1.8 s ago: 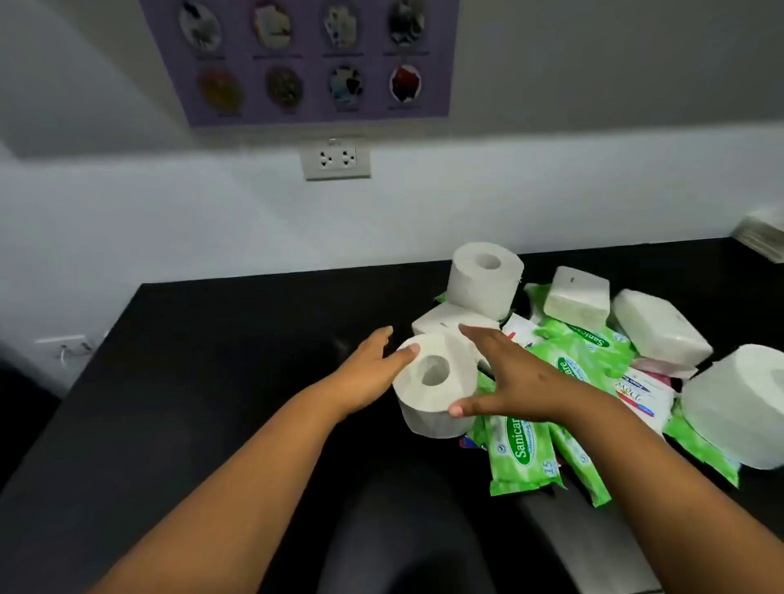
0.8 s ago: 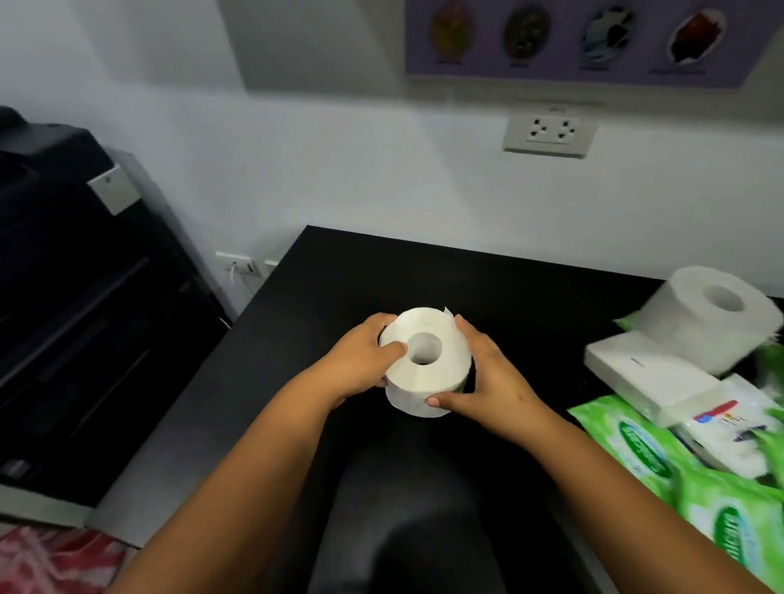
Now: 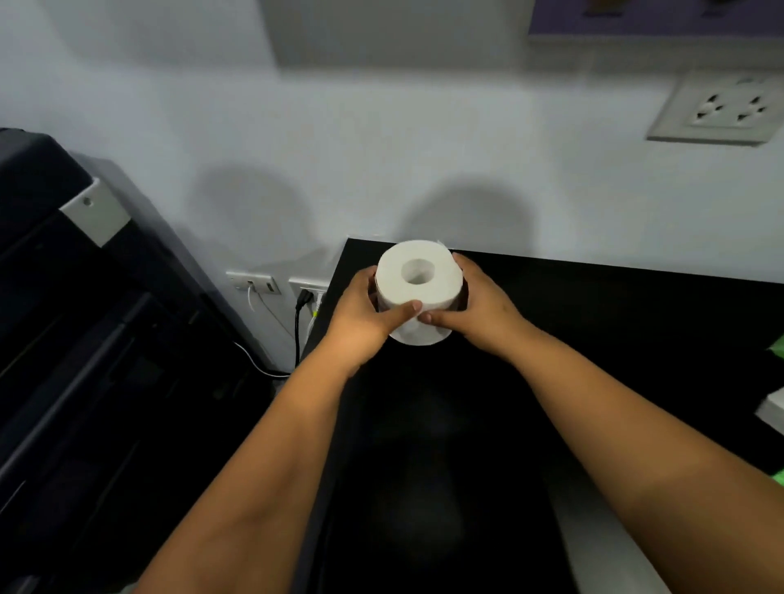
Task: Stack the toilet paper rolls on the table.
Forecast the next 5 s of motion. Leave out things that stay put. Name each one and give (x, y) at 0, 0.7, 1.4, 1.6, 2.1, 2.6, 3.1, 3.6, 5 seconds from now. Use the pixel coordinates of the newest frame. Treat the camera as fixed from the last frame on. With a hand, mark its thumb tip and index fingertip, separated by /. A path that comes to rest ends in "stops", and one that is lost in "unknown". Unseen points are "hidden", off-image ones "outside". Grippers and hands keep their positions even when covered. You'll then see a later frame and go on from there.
white toilet paper roll: (419, 291) (430, 246) (453, 248) (464, 254) stops
white toilet paper roll: outside outside outside outside outside outside outside (573, 284) (542, 267)
left hand: (420, 303)/(387, 267) (429, 252)/(403, 227) (468, 264)/(422, 248) (511, 298)/(476, 292) outside outside outside (573, 283)/(562, 262) (607, 264)/(554, 215)
right hand: (415, 318)/(438, 254) (429, 260)/(454, 216) (484, 291)/(530, 239) (564, 344)/(613, 279) outside outside outside (591, 300)/(635, 249) (631, 304)/(694, 248)

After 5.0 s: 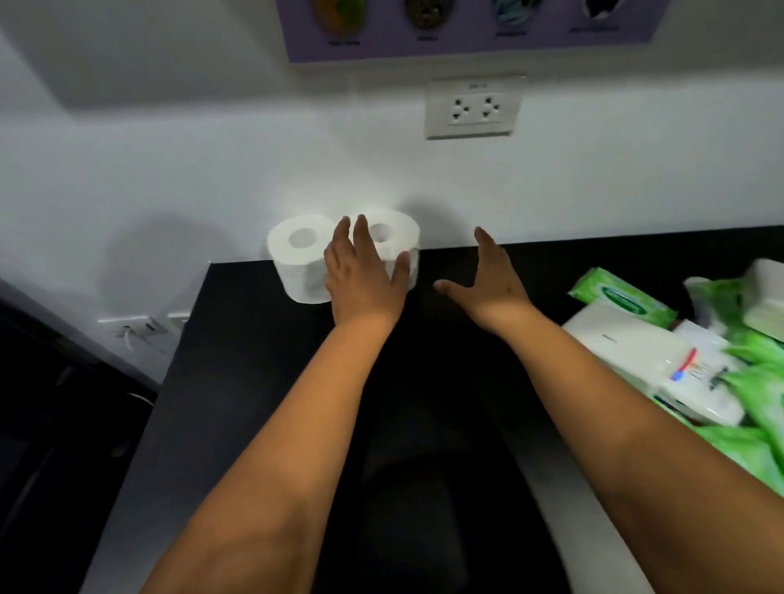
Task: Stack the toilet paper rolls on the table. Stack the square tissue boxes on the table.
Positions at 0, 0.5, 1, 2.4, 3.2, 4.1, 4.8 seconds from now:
white toilet paper roll: outside outside outside (676, 274) (333, 196) (337, 207) (337, 207)
left hand: (404, 250)/(356, 215) (706, 314)/(667, 270) outside (694, 329)/(661, 259) (337, 226)/(303, 173) (370, 288)/(337, 266) (590, 320)/(555, 310)
right hand: (435, 280)/(478, 225) (757, 364)/outside outside (715, 335)/(771, 191) (320, 218)/(343, 141) (421, 251)/(461, 209) (650, 383)/(665, 314)

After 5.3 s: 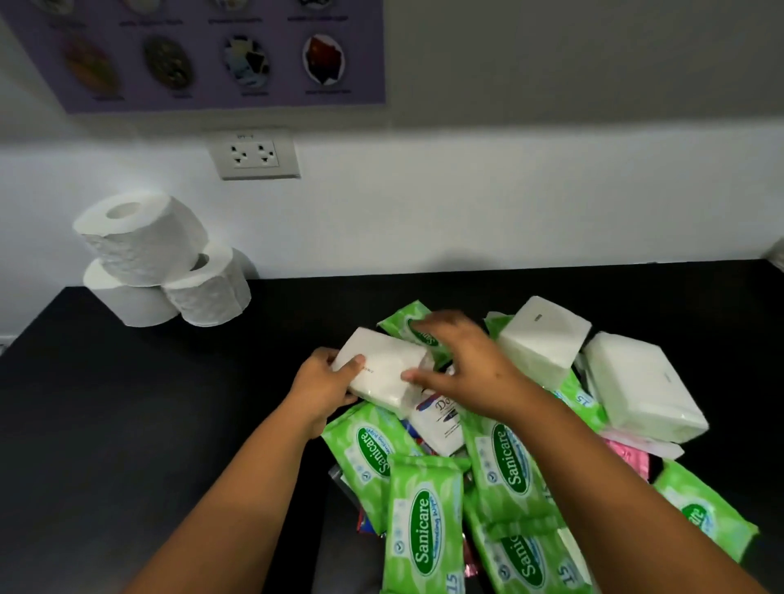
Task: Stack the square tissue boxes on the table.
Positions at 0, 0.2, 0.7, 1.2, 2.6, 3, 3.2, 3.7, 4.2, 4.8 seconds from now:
square white tissue pack: (382, 369) (374, 358) (391, 341) (317, 334) (265, 278) (273, 296) stops
square white tissue pack: (544, 339) (528, 347) (517, 340) (437, 326) (331, 278) (269, 263) (265, 261) (270, 270) stops
square white tissue pack: (644, 386) (644, 386) (644, 386) (644, 386) (644, 386) (644, 386) (644, 386) (644, 386) (644, 386) (619, 373)
left hand: (360, 356)/(350, 357) (351, 351)/(339, 353) (363, 335)/(347, 336) (287, 336)/(278, 340) (262, 295)/(273, 282) (239, 293)/(239, 267) (238, 285)/(250, 262) (255, 280)/(255, 240) (368, 293)/(366, 247) (560, 372)/(552, 330)
right hand: (404, 376)/(412, 324) (503, 305)/(528, 276) (499, 321)/(539, 295) (441, 290)/(465, 287) (341, 255)/(360, 259) (305, 240)/(321, 244) (286, 246)/(306, 245) (286, 249)/(308, 239) (408, 283)/(432, 264) (597, 377)/(645, 349)

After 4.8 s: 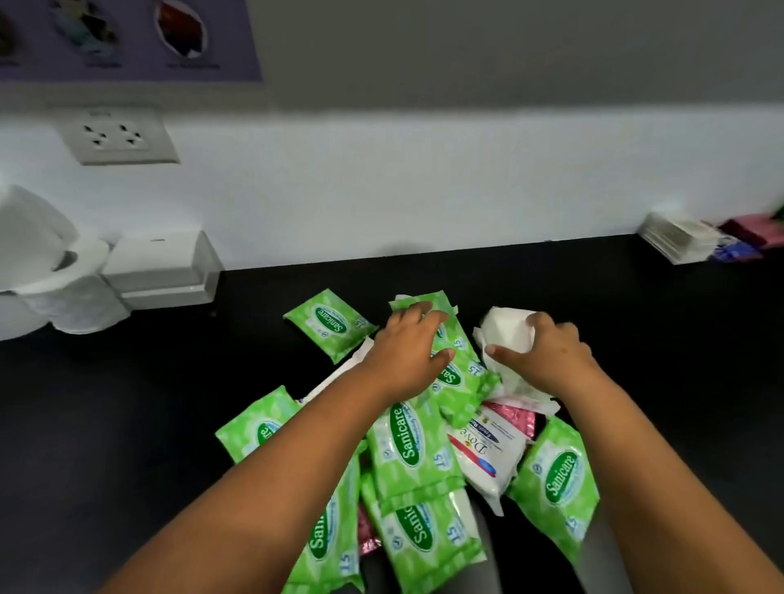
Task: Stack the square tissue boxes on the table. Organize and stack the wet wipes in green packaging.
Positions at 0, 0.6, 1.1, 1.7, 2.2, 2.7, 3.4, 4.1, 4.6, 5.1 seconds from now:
square white tissue pack: (512, 343) (410, 315) (238, 274) (139, 240) (147, 238) stops
green Sanicare wipes pack: (262, 431) (262, 431) (262, 431) (262, 431) (262, 431) (262, 431) (282, 448) (146, 387) (136, 468) (147, 421)
left hand: (452, 347)/(446, 308) (396, 289)/(388, 294) (199, 265)/(196, 273) (113, 247)/(101, 219) (113, 251)/(114, 233) (188, 325)/(188, 305) (282, 423)/(265, 404) (115, 389)/(96, 383) (85, 447)/(80, 414) (119, 446)/(116, 413)
right hand: (486, 348)/(530, 319) (416, 355)/(409, 276) (252, 296)/(271, 249) (149, 251)/(171, 218) (148, 250)/(173, 220) (258, 353)/(271, 337) (321, 406)/(312, 373) (150, 413)/(154, 416) (139, 458)/(146, 442) (153, 445)/(176, 409)

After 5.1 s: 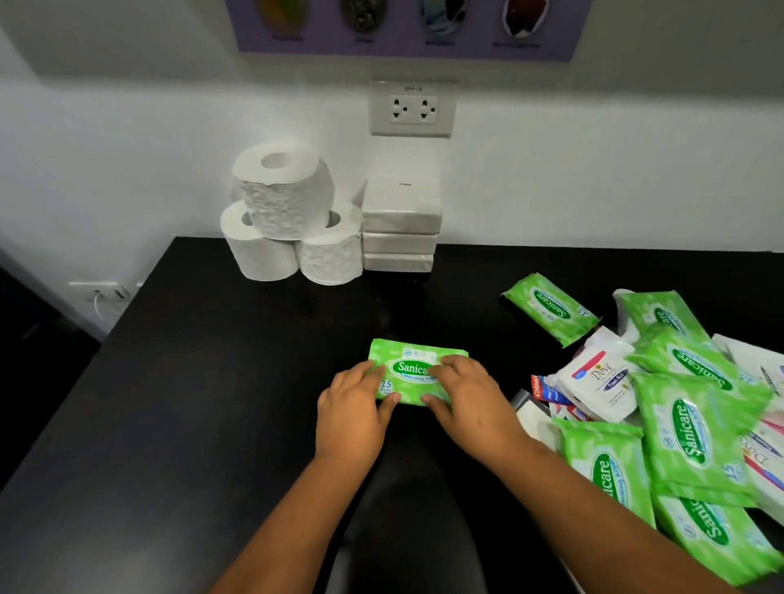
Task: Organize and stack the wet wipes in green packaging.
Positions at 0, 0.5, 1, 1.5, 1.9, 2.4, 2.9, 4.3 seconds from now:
green Sanicare wipes pack: (416, 372) (432, 385) stops
green Sanicare wipes pack: (608, 475) (608, 475) (598, 487) (586, 498) (472, 421) (424, 361) (424, 368) (427, 383)
green Sanicare wipes pack: (551, 307) (551, 307) (551, 307) (551, 307) (551, 307) (551, 307) (551, 307) (532, 291)
left hand: (397, 390)/(384, 360) (480, 414)/(461, 391) (605, 513)/(567, 508) (572, 500)/(561, 481) (442, 419)/(411, 379) (391, 361)/(387, 339) (388, 373)/(385, 352) (522, 287)/(526, 289)
right hand: (423, 394)/(430, 366) (514, 450)/(502, 387) (611, 492)/(584, 418) (595, 475)/(578, 415) (500, 399)/(499, 382) (446, 343)/(457, 330) (447, 348)/(464, 327) (553, 290)/(549, 277)

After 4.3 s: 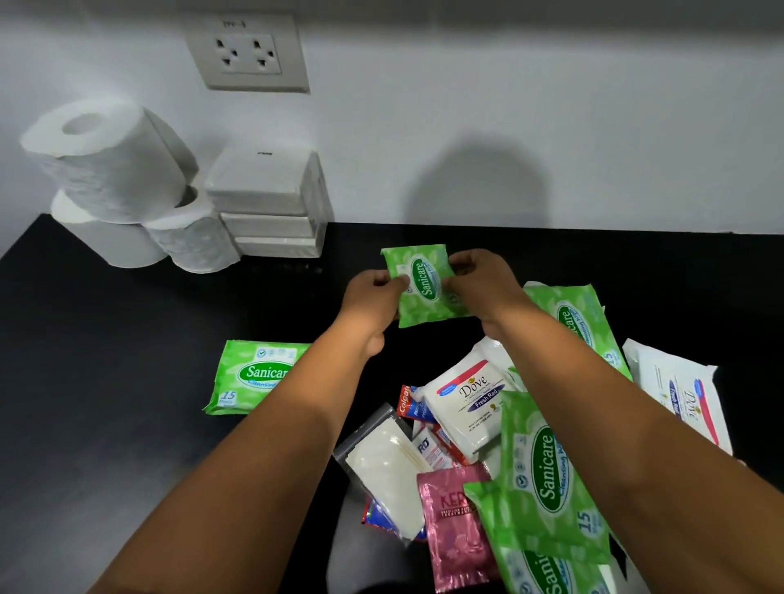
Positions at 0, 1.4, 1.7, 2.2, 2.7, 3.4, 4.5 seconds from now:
green Sanicare wipes pack: (423, 283) (267, 371) stops
green Sanicare wipes pack: (551, 472) (551, 472) (551, 472) (551, 472) (554, 480) (630, 490) (405, 390)
green Sanicare wipes pack: (548, 567) (548, 567) (548, 567) (548, 567) (548, 567) (547, 559) (217, 449)
left hand: (407, 279)/(413, 281) (231, 359)/(240, 336) (249, 381)/(254, 346) (319, 400)/(314, 362) (487, 466)/(477, 427) (559, 573)/(498, 480) (191, 445)/(197, 428)
right hand: (443, 283)/(444, 266) (294, 370)/(308, 335) (284, 382)/(300, 347) (389, 428)/(391, 387) (540, 502)/(544, 385) (635, 466)/(647, 439) (423, 379)/(431, 362)

